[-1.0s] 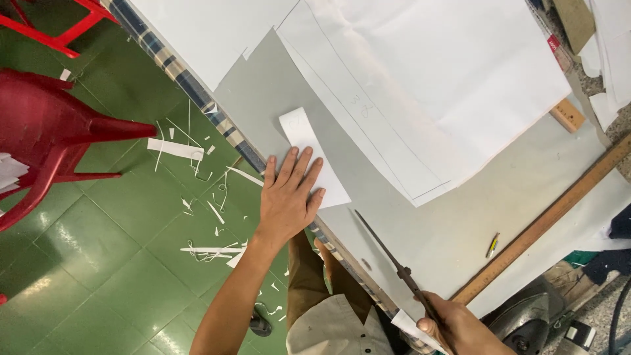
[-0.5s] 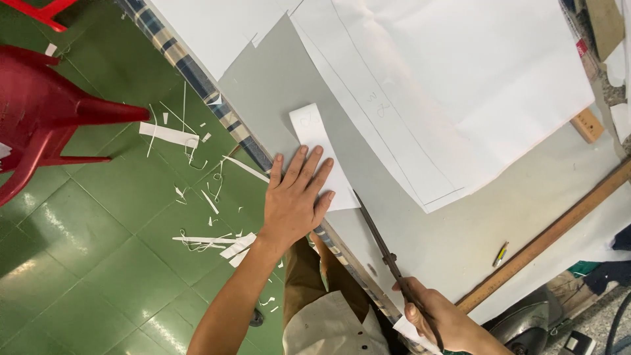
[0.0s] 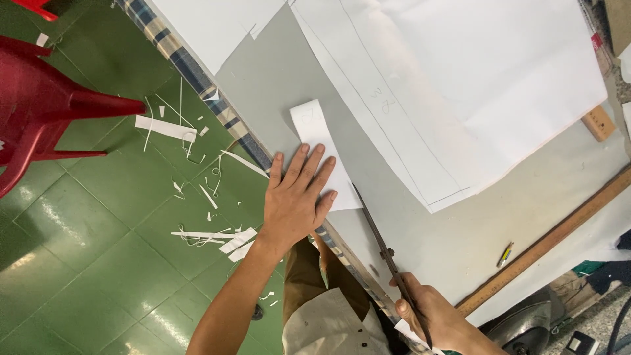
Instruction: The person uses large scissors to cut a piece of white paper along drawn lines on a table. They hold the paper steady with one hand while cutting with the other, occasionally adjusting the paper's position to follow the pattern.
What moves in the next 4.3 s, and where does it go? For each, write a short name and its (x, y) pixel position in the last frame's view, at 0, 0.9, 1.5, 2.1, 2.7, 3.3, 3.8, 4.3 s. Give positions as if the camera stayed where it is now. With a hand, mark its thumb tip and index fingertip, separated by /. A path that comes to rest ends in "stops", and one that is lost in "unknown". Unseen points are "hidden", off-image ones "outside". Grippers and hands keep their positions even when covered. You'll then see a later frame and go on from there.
large metal scissors: (386, 253) (387, 254) (385, 249) (377, 237) (374, 237) (369, 224) (367, 226) (365, 219)
right hand: (399, 300)/(387, 289) (397, 298)/(389, 290) (397, 293)/(388, 286) (384, 279)/(381, 277) (382, 280)/(379, 283) (373, 266)/(371, 268) (369, 266)/(370, 275) (367, 260)/(366, 262)

